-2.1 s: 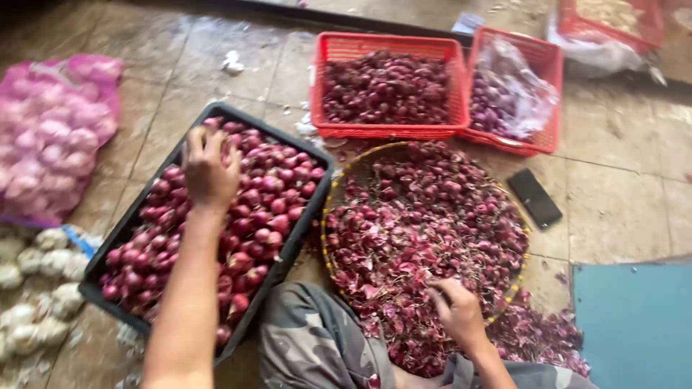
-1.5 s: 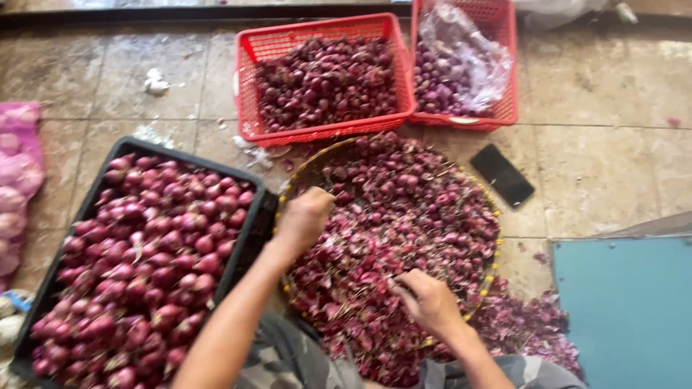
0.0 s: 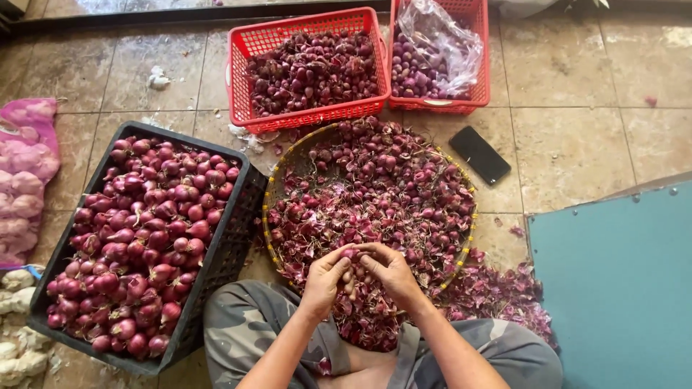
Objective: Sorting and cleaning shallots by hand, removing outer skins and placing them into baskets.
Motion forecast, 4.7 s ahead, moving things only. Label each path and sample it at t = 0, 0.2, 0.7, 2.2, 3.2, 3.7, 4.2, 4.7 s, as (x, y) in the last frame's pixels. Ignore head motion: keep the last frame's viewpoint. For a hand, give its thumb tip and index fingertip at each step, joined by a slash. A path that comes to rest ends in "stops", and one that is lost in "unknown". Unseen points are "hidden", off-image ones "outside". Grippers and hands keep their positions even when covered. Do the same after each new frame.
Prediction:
small purple shallot: (351, 254) (351, 264) (380, 263) hidden hidden hidden hidden hidden
small dark shallot: hidden hidden hidden (356, 254) (356, 258) (349, 253) (329, 93) hidden
left hand: (347, 260)/(355, 244) (349, 262)/(358, 259) (332, 246)/(333, 239) (367, 268)/(357, 250) (370, 270)/(367, 255) (340, 267)/(336, 250) (312, 284)/(317, 271) (342, 298)/(340, 269)
right hand: (361, 261)/(352, 247) (354, 266)/(346, 255) (385, 234)/(371, 257) (364, 245)/(362, 252) (361, 251)/(357, 250) (357, 254)/(352, 247) (348, 142)/(360, 117) (348, 303)/(341, 292)

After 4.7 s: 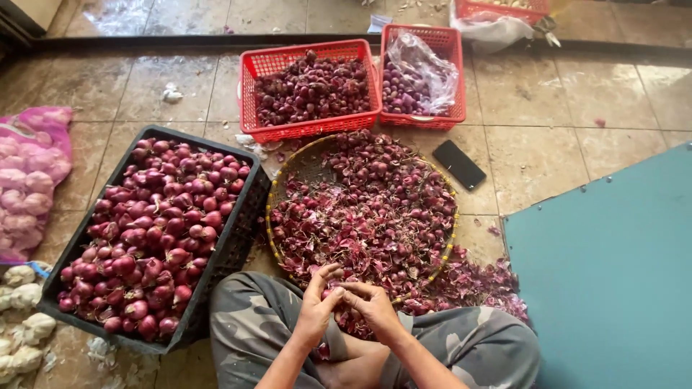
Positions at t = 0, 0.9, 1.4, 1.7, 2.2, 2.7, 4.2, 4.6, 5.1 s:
purple shallot: hidden hidden hidden hidden hidden hidden (329, 186) (348, 253) (348, 264)
left hand: (339, 292)/(338, 265) (346, 297)/(341, 289) (343, 300)/(344, 292) (328, 287)/(330, 289) (325, 289)/(333, 285) (328, 284)/(335, 268) (334, 187)/(333, 184) (344, 250)/(349, 249) (341, 258)/(343, 252)
right hand: (345, 295)/(338, 287) (348, 286)/(346, 294) (380, 261)/(374, 279) (333, 305)/(329, 293) (362, 280)/(355, 290) (352, 288)/(343, 283) (361, 260)/(353, 260) (354, 261)/(353, 248) (356, 272)/(349, 261)

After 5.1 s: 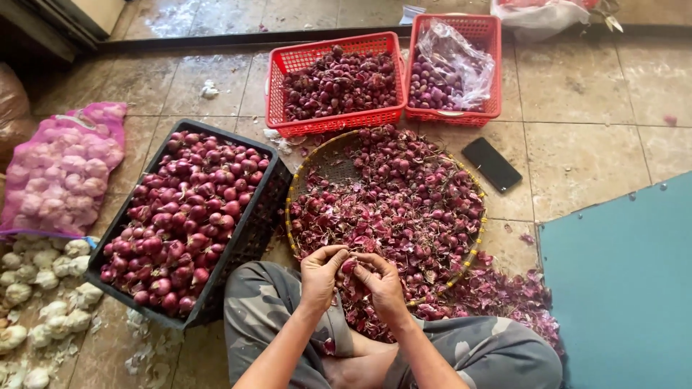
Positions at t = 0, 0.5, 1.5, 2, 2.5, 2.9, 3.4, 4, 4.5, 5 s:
purple shallot: (349, 260) (344, 272) (334, 271) (337, 272) (348, 268) (343, 268) (379, 253) hidden hidden hidden
left hand: (343, 253)/(346, 248) (340, 270)/(345, 265) (337, 273)/(338, 263) (336, 266)/(338, 262) (341, 270)/(350, 267) (340, 265)/(345, 272) (364, 239)/(366, 239) (361, 236)/(361, 229) (376, 250)/(378, 235) (375, 146)/(386, 125)
right hand: (356, 269)/(350, 257) (347, 276)/(346, 270) (338, 279)/(333, 269) (339, 277)/(333, 281) (355, 263)/(347, 264) (346, 271)/(343, 263) (389, 247)/(377, 248) (411, 245)/(400, 247) (381, 248)/(374, 242) (378, 250)/(369, 260)

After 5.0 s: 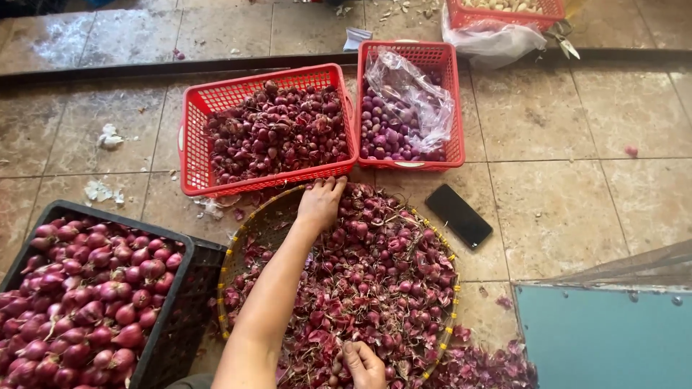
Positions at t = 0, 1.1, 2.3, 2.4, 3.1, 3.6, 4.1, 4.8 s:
left hand: (331, 201)/(342, 175) (294, 380)/outside outside/(308, 375) outside/(313, 388) outside/(315, 387) outside/(317, 387) outside outside
right hand: (348, 344)/(339, 358) (348, 375)/(336, 381) outside/(322, 382) outside/(316, 388) outside outside outside outside

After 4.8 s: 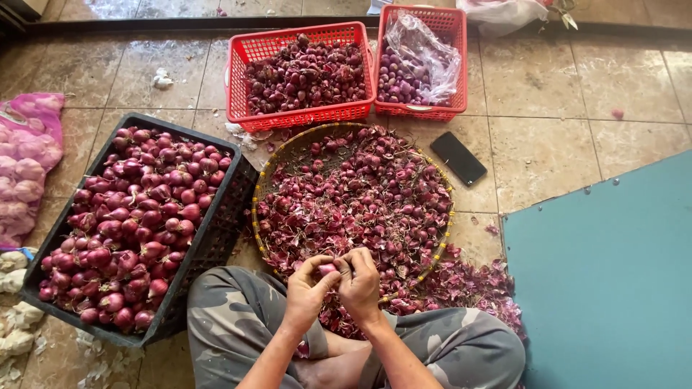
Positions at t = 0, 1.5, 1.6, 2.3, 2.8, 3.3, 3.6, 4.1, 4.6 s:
large purple shallot: (328, 270) (324, 273) (325, 273) (327, 277) (359, 274) (361, 261) (357, 257) (361, 265) (324, 266)
handful of shallots: hidden hidden hidden hidden hidden (325, 168) (336, 151) (310, 200) (321, 320)
left hand: (336, 277)/(334, 259) (335, 288)/(331, 262) (336, 287)/(333, 262) (316, 269)/(329, 278) (314, 225)/(317, 222) (326, 169)/(327, 170) (342, 152)/(338, 140) (306, 182)/(312, 193) (322, 316)/(328, 297)
right hand: (337, 259)/(339, 267) (330, 260)/(323, 274) (332, 261)/(327, 274) (316, 278)/(314, 273) (358, 262)/(361, 263) (349, 257)/(355, 253) (342, 255)/(349, 252) (362, 250)/(359, 251) (323, 251)/(322, 252)

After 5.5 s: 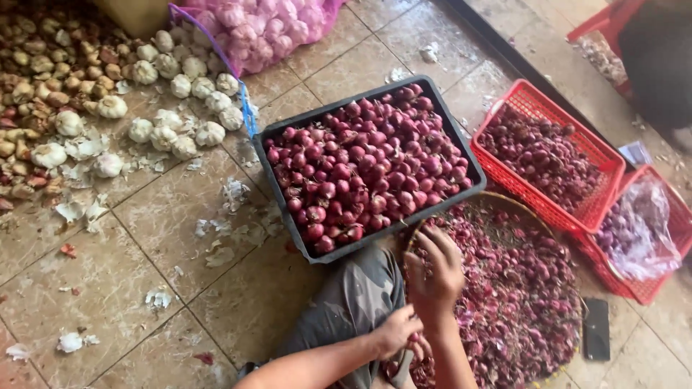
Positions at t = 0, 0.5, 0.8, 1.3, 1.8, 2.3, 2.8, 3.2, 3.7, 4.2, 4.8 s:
handful of shallots: (414, 341) (413, 349) (428, 349) (422, 348) (427, 345) (421, 347) (421, 359) (419, 354) hidden hidden hidden
left hand: (425, 324)/(429, 318) (413, 327)/(425, 329) (420, 328)/(424, 331) (416, 329)/(421, 329) (429, 346)/(419, 341) (426, 364)/(436, 353) (432, 342)/(438, 348) (432, 334)/(429, 344) (403, 175)/(405, 175) (413, 184)/(407, 166) (560, 295)/(567, 276)
right hand: (408, 253)/(421, 235) (418, 362)/(430, 338) (433, 358)/(443, 347) (430, 362)/(440, 346) (432, 356)/(437, 343) (428, 358)/(427, 353) (429, 358)/(436, 347) (450, 352)/(446, 349) (438, 341)/(439, 333) (441, 343)/(443, 335) (445, 342)/(446, 337)

